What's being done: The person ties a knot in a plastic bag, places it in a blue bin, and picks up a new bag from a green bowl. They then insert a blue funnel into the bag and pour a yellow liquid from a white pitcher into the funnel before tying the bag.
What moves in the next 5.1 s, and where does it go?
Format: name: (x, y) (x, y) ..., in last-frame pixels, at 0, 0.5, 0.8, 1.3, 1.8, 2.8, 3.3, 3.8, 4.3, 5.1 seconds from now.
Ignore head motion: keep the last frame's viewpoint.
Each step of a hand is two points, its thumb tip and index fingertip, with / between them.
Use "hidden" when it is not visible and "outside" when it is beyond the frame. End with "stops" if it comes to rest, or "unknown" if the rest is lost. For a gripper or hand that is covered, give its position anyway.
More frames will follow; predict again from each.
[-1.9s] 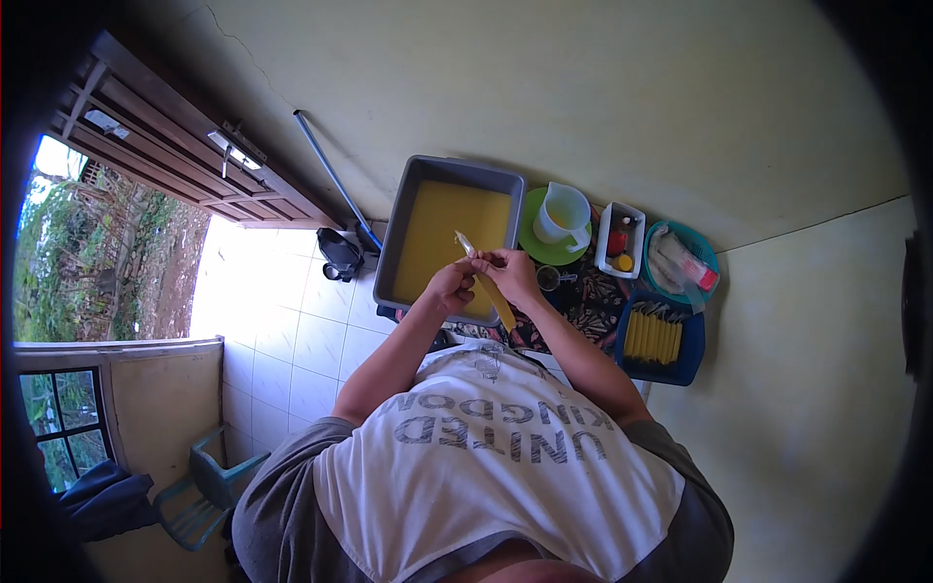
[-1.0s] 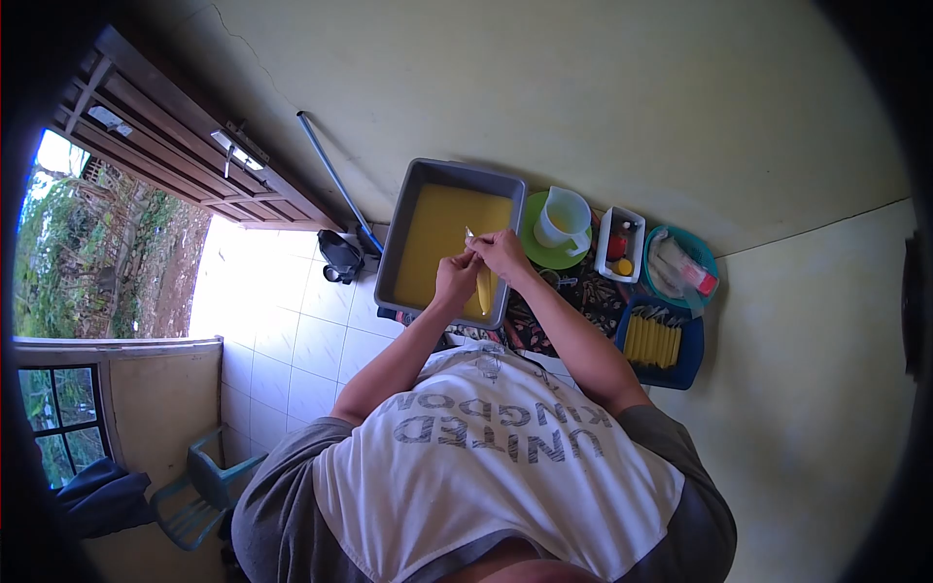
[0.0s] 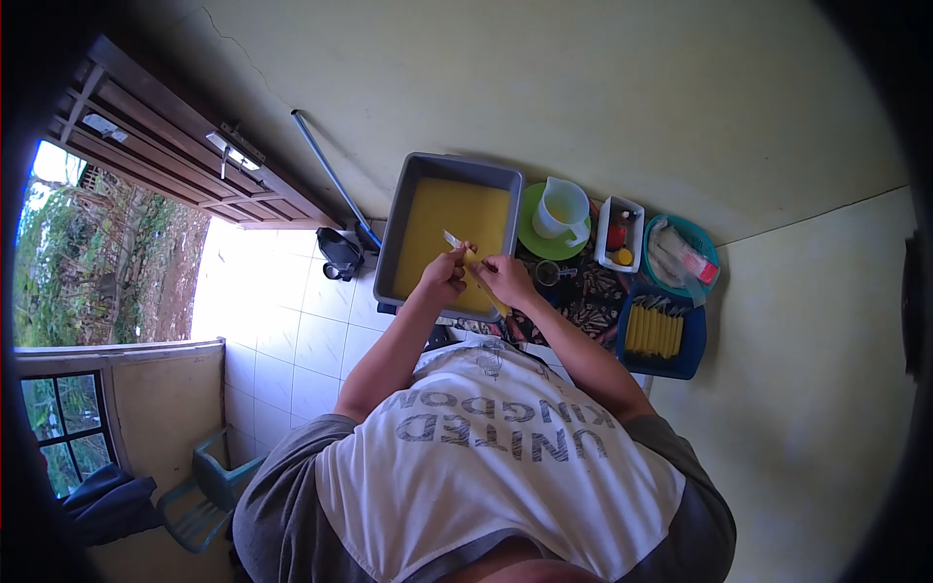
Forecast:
plastic tube bag of yellow liquid: (485, 284) (486, 288) (487, 287) (481, 275) (470, 248) (484, 249) (476, 226) (483, 210) (484, 211) (489, 203)
left hand: (460, 242)/(470, 246) (461, 247)/(472, 251) (463, 248)/(472, 250) (467, 244)/(477, 249) (473, 236)/(475, 236) (485, 238)/(489, 242) (482, 205)/(487, 204) (476, 181)/(486, 183) (480, 180)/(493, 187) (483, 169)/(493, 175)
right hand: (472, 266)/(483, 273) (475, 269)/(486, 278) (476, 269)/(488, 278) (478, 268)/(485, 272) (464, 225)/(465, 228) (474, 212)/(473, 226) (494, 204)/(507, 174) (473, 238)/(500, 225) (496, 243)/(493, 226) (497, 241)/(495, 234)

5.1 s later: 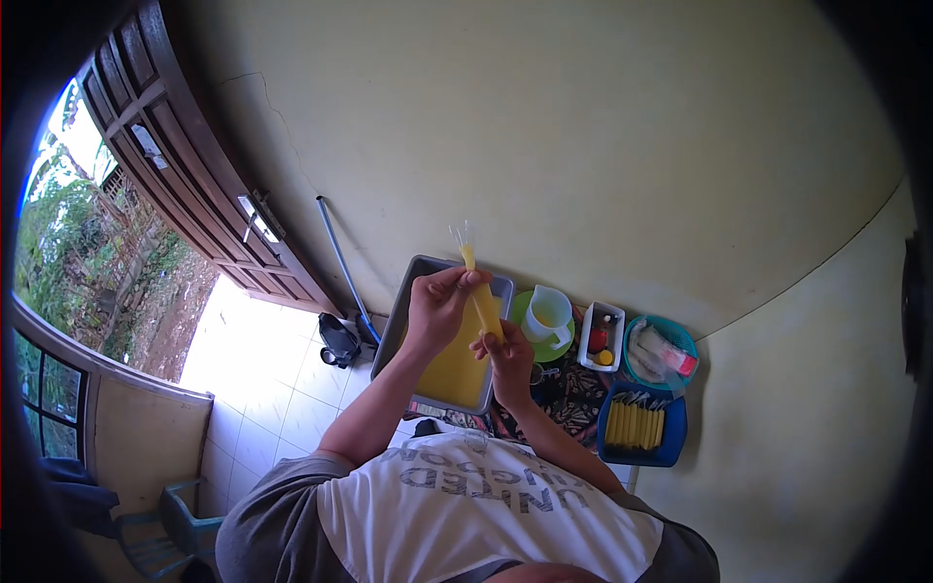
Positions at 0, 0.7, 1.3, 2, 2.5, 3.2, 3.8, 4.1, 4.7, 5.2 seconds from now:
plastic tube bag of yellow liquid: (483, 302) (479, 302) (479, 312) (475, 306) (476, 321) (474, 372) (471, 364) (476, 349) (472, 369) (475, 360)
left hand: (480, 273)/(488, 279) (475, 270)/(483, 275) (478, 277)/(486, 282) (476, 275)/(483, 281) (477, 289)/(486, 297) (479, 334)/(479, 335) (468, 327)/(475, 334) (470, 318)/(479, 326) (484, 338)/(485, 344) (475, 343)/(483, 352)
right hand: (488, 334)/(486, 329) (484, 334)/(482, 329) (483, 334)/(482, 332) (474, 333)/(481, 324) (494, 318)/(489, 317) (475, 315)/(466, 324) (475, 324)/(476, 333) (471, 359)/(479, 355) (484, 330)/(481, 335) (483, 332)/(476, 341)

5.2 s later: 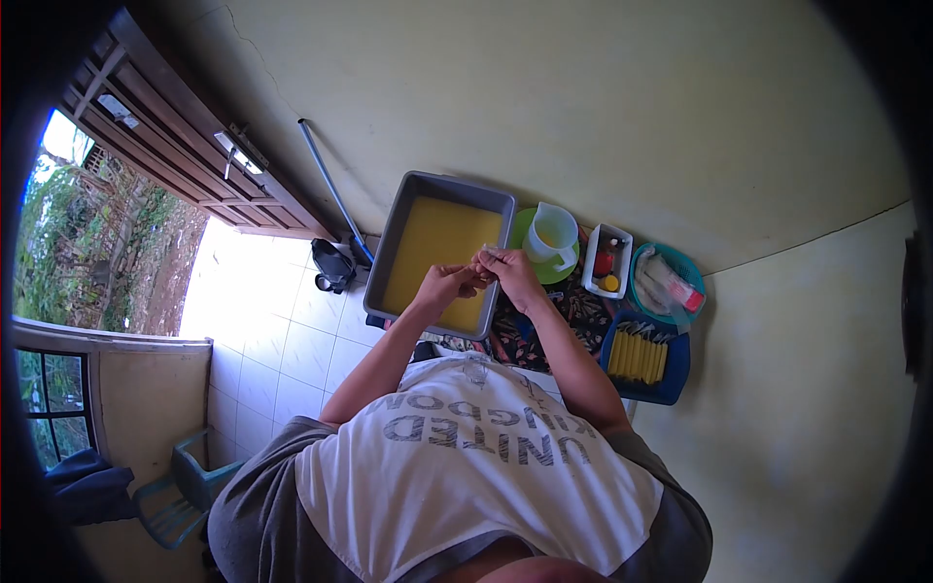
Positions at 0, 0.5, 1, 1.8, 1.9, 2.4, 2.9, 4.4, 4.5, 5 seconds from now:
plastic tube bag of yellow liquid: (472, 284) (474, 286) (471, 278) (489, 288) (490, 288) (478, 292) (485, 277) stops
left hand: (472, 265)/(482, 275) (464, 272)/(470, 275) (471, 283)/(454, 273) (478, 252)/(460, 249) (478, 251)/(459, 250) (479, 248)/(466, 249) (479, 250)/(469, 250) stops
right hand: (481, 253)/(473, 263) (469, 278)/(472, 279) (467, 282)/(478, 276) (485, 247)/(499, 245) (484, 245)/(497, 243) (488, 245)/(489, 239) (488, 251)/(485, 242) (494, 256)/(518, 263) stops

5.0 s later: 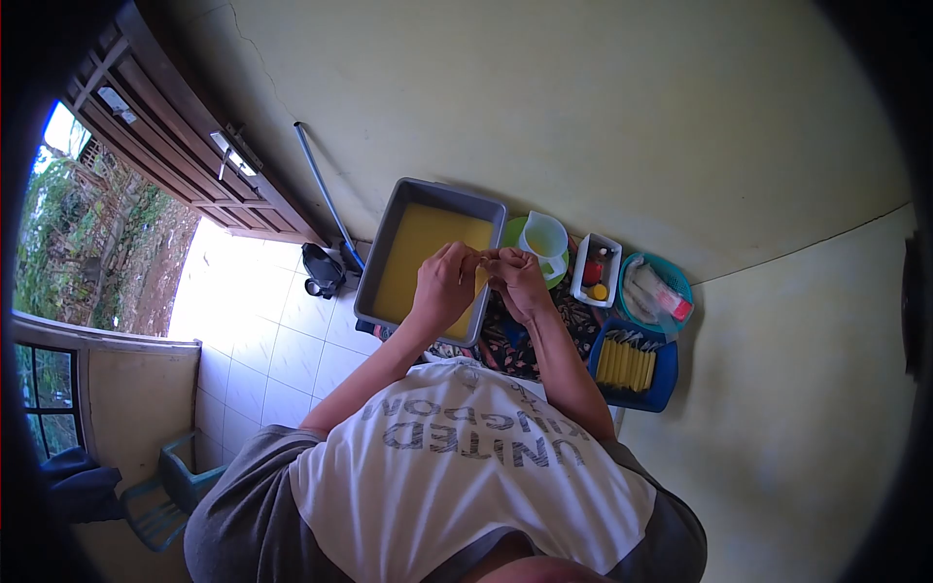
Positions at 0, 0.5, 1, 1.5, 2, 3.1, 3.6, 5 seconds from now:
plastic tube bag of yellow liquid: (481, 278) (474, 286) (479, 290) (495, 302) (501, 310) (501, 314) (502, 319) (509, 316)
right hand: (484, 260)/(511, 274) (493, 261)/(506, 262) (492, 264)/(489, 252) (489, 260)/(494, 258) (487, 271)/(491, 269) (500, 266)/(491, 268) (494, 271)/(488, 277) (500, 309)/(504, 291)

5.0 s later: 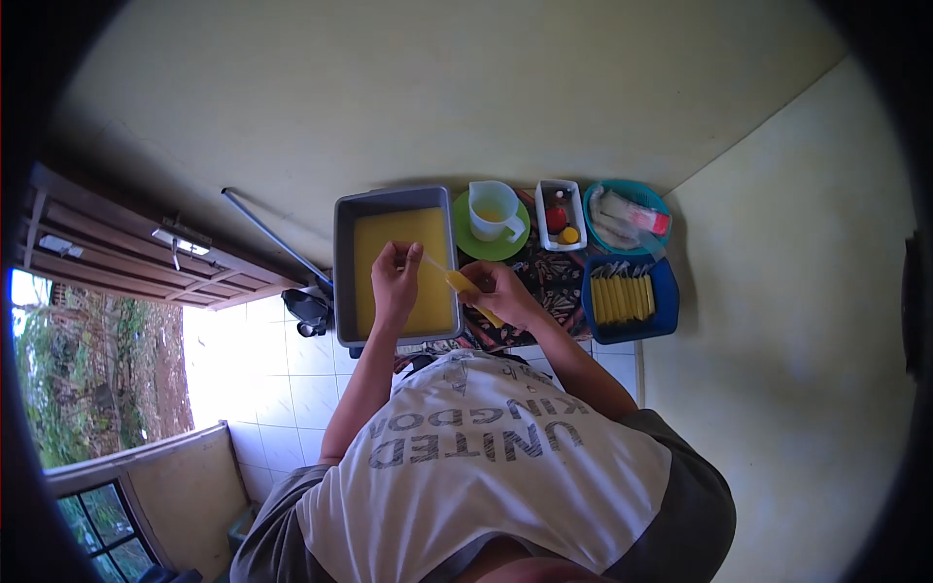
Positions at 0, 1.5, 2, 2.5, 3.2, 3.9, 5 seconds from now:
plastic tube bag of yellow liquid: (474, 297) (651, 289) (652, 287) (652, 287) hidden hidden hidden
empty clear plastic bag: hidden (651, 240) (638, 239) (646, 236) (541, 247) (461, 243) (448, 290)
left hand: (419, 247)/(414, 254) (544, 291)/(539, 291) (537, 284)/(532, 285) (536, 280)/(531, 275) (530, 268)/(524, 257) (416, 206)/(421, 205) (450, 269)/(443, 262)
right hand: (462, 295)/(461, 275) (634, 275)/(638, 272) (604, 235)/(601, 232) (617, 238)/(622, 234) (555, 244)/(566, 214) (502, 274)/(506, 254) (507, 298)/(511, 312)

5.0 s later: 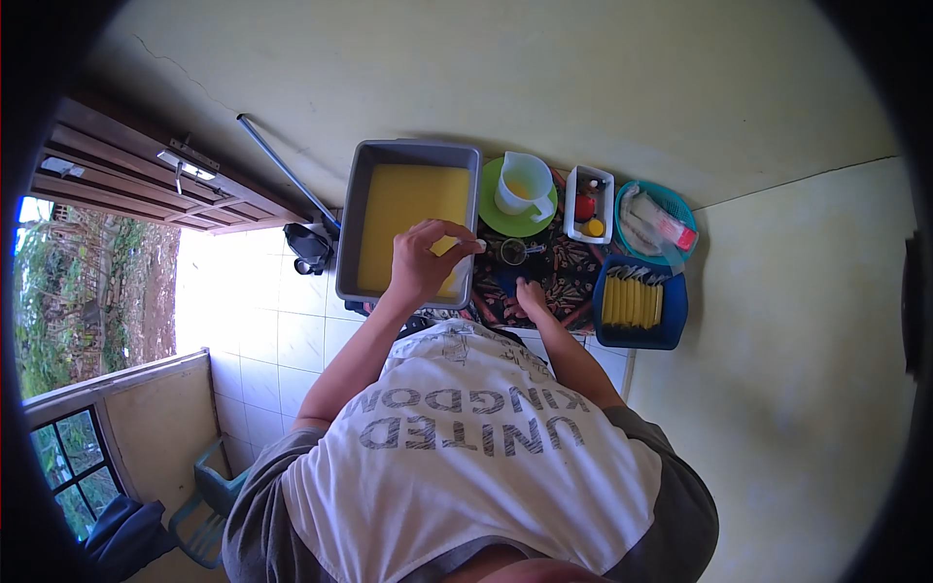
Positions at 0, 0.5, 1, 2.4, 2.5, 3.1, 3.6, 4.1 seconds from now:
empty clear plastic bag: (466, 268) (469, 260) (469, 268) (483, 271) (484, 271) (493, 279) (471, 271) (467, 245)
blue plastic funnel: (512, 280) (548, 274) (525, 235) (513, 231) (511, 228) (501, 221) (470, 223) (439, 210)
left hand: (473, 247)/(468, 238) (479, 239)/(471, 234) (484, 247)/(481, 231) (486, 253)/(488, 234) (489, 254)/(489, 233) (491, 252)/(492, 244) (463, 248)/(464, 242) (442, 235)/(441, 228)
right hand: (518, 276)/(518, 291) (566, 271)/(556, 280) (539, 248)/(537, 227) (538, 227)/(525, 228) (537, 224)/(525, 232) (531, 213)/(528, 237) (559, 184)/(542, 193) (539, 196)/(538, 212)

